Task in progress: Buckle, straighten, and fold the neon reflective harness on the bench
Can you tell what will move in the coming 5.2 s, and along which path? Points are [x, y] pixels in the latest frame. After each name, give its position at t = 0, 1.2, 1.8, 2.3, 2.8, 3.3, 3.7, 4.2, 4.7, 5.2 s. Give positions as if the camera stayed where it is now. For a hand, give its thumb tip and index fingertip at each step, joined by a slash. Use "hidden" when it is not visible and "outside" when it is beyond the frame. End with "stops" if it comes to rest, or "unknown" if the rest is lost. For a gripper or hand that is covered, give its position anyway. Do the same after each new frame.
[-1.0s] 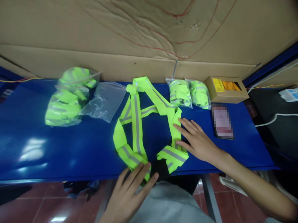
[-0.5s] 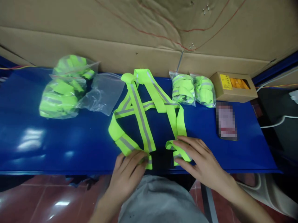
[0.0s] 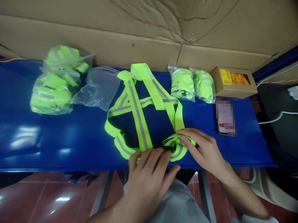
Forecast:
neon reflective harness with black buckle: [145, 115] [145, 117] [144, 117] [147, 118] [157, 114] [156, 116] [163, 123] [161, 122] [157, 124] [155, 125]
left hand: [173, 162]/[168, 154] [179, 168]/[180, 161] [175, 145]/[182, 136] [173, 149]/[182, 145] [174, 153]/[181, 152] [172, 166]/[177, 166] [174, 100]/[178, 94] [165, 91]/[171, 93] [153, 92]/[169, 89] [160, 107]/[165, 104]
right hand: [182, 139]/[176, 133] [205, 127]/[196, 113] [195, 125]/[195, 111] [216, 108]/[207, 100] [204, 97]/[223, 58] [225, 100]/[218, 93] [223, 115]/[234, 110] [212, 120]/[210, 118] [195, 120]/[194, 113] [186, 110]/[188, 107]

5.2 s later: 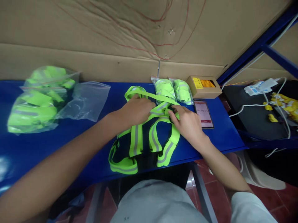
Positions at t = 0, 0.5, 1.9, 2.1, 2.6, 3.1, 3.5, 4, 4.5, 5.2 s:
neon reflective harness with black buckle: [145, 129] [145, 126] [144, 124] [144, 122] [143, 125] [146, 122] [147, 124] [151, 120] [152, 122] [146, 124]
left hand: [148, 112]/[152, 109] [136, 97]/[143, 96] [128, 87]/[126, 86] [129, 81]/[124, 81] [140, 96]/[134, 89] unknown
right hand: [169, 112]/[172, 109] [166, 115]/[168, 119] [181, 135]/[172, 132] [180, 135]/[172, 133] [181, 132]/[172, 132] [182, 137]/[182, 121] [170, 134]/[167, 118] [183, 137]/[184, 133] [185, 127]/[178, 128] [170, 119]/[175, 121]

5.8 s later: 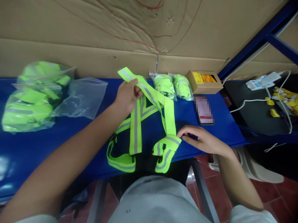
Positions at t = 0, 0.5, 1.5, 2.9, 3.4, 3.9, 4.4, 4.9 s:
neon reflective harness with black buckle: [145, 122] [141, 129] [145, 126] [146, 120] [148, 122] [141, 126] [142, 127] [144, 128]
left hand: [141, 80]/[136, 84] [159, 111]/[158, 106] [153, 106]/[161, 103] [171, 146]/[167, 138] [155, 149]/[160, 142] [117, 145]/[118, 135] [122, 137]/[123, 139] [131, 129]/[130, 125]
right hand: [182, 140]/[176, 137] [174, 166]/[169, 148] [174, 143]/[173, 135] [177, 139]/[178, 130] [186, 130]/[176, 123] [185, 145]/[176, 127] [137, 105]/[139, 94] [135, 95]/[136, 95]

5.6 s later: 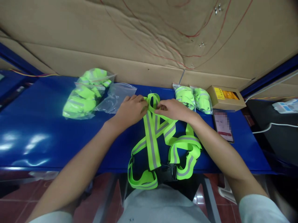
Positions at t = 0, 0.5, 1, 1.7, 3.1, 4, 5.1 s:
neon reflective harness with black buckle: [161, 135] [161, 133] [162, 132] [162, 131] [163, 133] [160, 131] [162, 126]
left hand: [146, 110]/[146, 108] [141, 103]/[146, 102] [144, 77]/[145, 78] [139, 77]/[142, 76] [136, 90]/[135, 81] [165, 89]/[166, 81] [155, 87]/[159, 84]
right hand: [154, 112]/[157, 112] [167, 100]/[161, 93] [171, 96]/[167, 82] [179, 89]/[179, 89] [186, 103]/[184, 100] [189, 99]/[184, 97] [193, 109]/[195, 102]

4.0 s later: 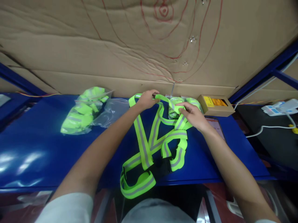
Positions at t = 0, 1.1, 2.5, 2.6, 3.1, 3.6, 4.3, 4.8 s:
neon reflective harness with black buckle: [156, 141] [158, 135] [155, 134] stops
left hand: [158, 101]/[159, 93] [149, 99]/[152, 97] [150, 98]/[151, 96] [149, 99]/[150, 96] [153, 107]/[155, 101] unknown
right hand: [179, 109]/[176, 107] [185, 117]/[186, 110] [163, 116]/[162, 113] [169, 114]/[165, 111] [176, 108]/[175, 108] [171, 107]/[175, 112] [178, 108]/[175, 107] [176, 111]/[172, 110]

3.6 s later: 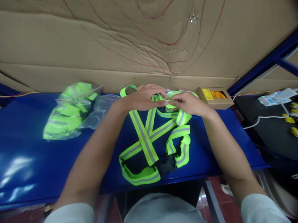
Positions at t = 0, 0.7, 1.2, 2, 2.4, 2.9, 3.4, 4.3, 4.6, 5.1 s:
right hand: [169, 103]/[174, 109] [176, 103]/[174, 103] [175, 107]/[171, 106] [176, 116]/[172, 110] [174, 118]/[176, 116] [175, 127]/[180, 121] [173, 125]/[177, 123] [178, 118]/[176, 116] stops

